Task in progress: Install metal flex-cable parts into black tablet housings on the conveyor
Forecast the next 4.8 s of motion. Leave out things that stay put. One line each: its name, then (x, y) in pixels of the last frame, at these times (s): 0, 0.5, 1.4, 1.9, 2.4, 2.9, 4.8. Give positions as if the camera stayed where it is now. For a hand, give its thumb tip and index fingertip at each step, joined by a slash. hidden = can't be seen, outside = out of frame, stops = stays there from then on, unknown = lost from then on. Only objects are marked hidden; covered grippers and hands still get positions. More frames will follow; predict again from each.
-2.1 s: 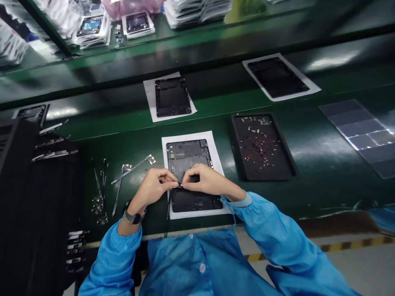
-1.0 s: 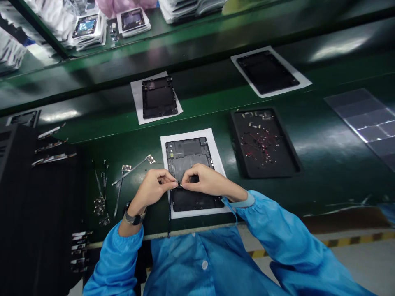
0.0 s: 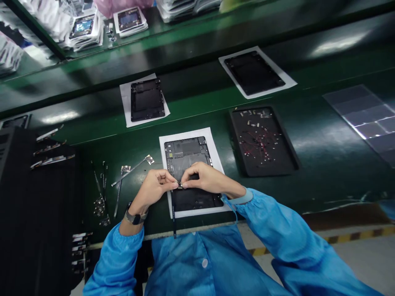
flex cable with metal connector: (173, 206) (169, 166) (202, 176) (204, 179) (204, 178) (206, 181) hidden
left hand: (185, 186)/(176, 184) (152, 169)/(147, 162) (200, 198)/(193, 192) (204, 202)/(197, 197) (202, 202)/(197, 199) (205, 205)/(198, 201) unknown
right hand: (180, 185)/(181, 187) (203, 188)/(207, 191) (204, 200)/(204, 203) (205, 202)/(205, 204) (206, 201)/(205, 206) (205, 203)/(207, 207) (187, 120)/(196, 127)

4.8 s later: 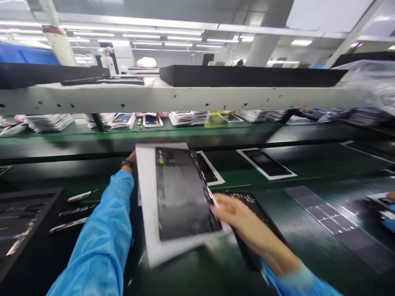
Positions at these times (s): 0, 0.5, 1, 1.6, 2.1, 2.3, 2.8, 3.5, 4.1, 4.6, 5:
black tablet housing on white sheet: hidden (149, 169) (146, 200) stops
black tablet housing on white sheet: (184, 193) (197, 235) (211, 280) (206, 287) (204, 287) (202, 285) (201, 278) stops
flex cable with metal connector: hidden hidden hidden (142, 242) (174, 252) (200, 265) (213, 279) (219, 282) stops

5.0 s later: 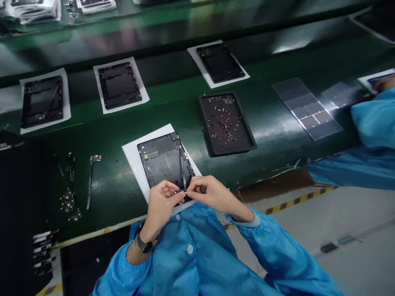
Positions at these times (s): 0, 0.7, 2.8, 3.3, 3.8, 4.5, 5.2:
black tablet housing on white sheet: (167, 168) (167, 168) hidden (106, 86) (90, 73) (39, 98) (39, 98)
black tablet housing on white sheet: (120, 85) (120, 85) (74, 82) (113, 120) (156, 162) (159, 167) (159, 164)
flex cable with metal connector: (183, 169) (188, 170) hidden hidden hidden hidden (42, 97)
flex cable with metal connector: (90, 181) (90, 181) hidden hidden hidden (97, 185) (143, 173)
right hand: (187, 193)/(188, 198) (188, 197)/(189, 200) (81, 75)/(89, 78) unknown

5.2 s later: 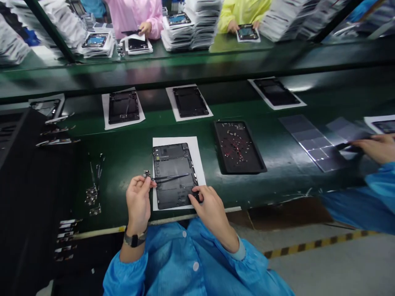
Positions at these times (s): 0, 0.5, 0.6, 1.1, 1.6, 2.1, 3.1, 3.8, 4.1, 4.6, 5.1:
flex cable with metal connector: (165, 178) (162, 171) (162, 171) (182, 175) (188, 176) (180, 177) (183, 178) (184, 178) (187, 178) (187, 179) (186, 182)
left hand: (151, 177)/(145, 179) (147, 182)/(142, 180) (150, 183)/(143, 181) (179, 189)/(173, 186) (187, 195)/(186, 200) (185, 197)/(182, 195) (187, 198)/(182, 194) (188, 198)/(182, 192) (189, 200)/(184, 191) (190, 201)/(186, 193) (188, 204)/(187, 197)
right hand: (192, 194)/(192, 193) (188, 190)/(188, 194) (189, 190)/(189, 195) (188, 193)/(187, 197) (189, 197)/(186, 201) (189, 198)/(187, 202) (190, 200)/(191, 205) (189, 200)/(189, 203) (190, 201)/(190, 204) stops

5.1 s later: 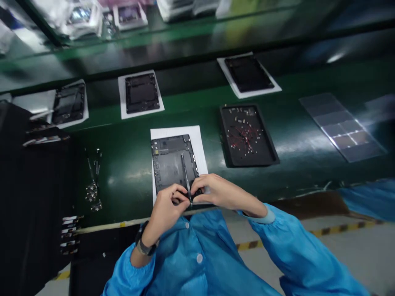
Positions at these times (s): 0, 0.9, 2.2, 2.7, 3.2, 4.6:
black tablet housing on white sheet: (176, 170) (175, 174) hidden (111, 96) stops
black tablet housing on white sheet: (142, 92) (129, 95) (180, 167) (178, 172) stops
flex cable with metal connector: (186, 177) hidden hidden hidden hidden (103, 92)
flex cable with metal connector: hidden hidden hidden hidden (85, 183) (166, 185)
left hand: (188, 200)/(187, 193) (157, 136)/(157, 134) unknown
right hand: (193, 199)/(191, 198) (141, 98)/(148, 99) (214, 180)/(211, 182) (231, 130)/(231, 132) (238, 124)/(239, 126) (181, 163)/(181, 165)

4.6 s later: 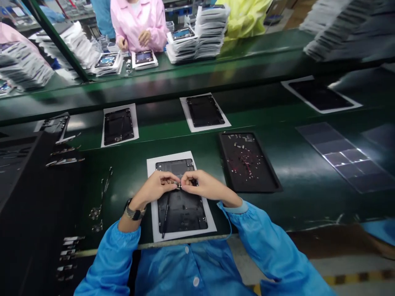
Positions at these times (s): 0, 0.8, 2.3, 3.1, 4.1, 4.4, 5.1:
flex cable with metal connector: (167, 209) (171, 207) (170, 210) (161, 181) (194, 189) (196, 190) (194, 195)
left hand: (179, 186)/(182, 184) (180, 186)/(179, 181) (181, 190)/(178, 187) (144, 181)/(139, 170) (189, 211)/(188, 208) stops
right hand: (182, 187)/(183, 189) (184, 187)/(183, 188) (181, 191)/(183, 192) (190, 207)/(191, 212) (194, 212)/(195, 217) stops

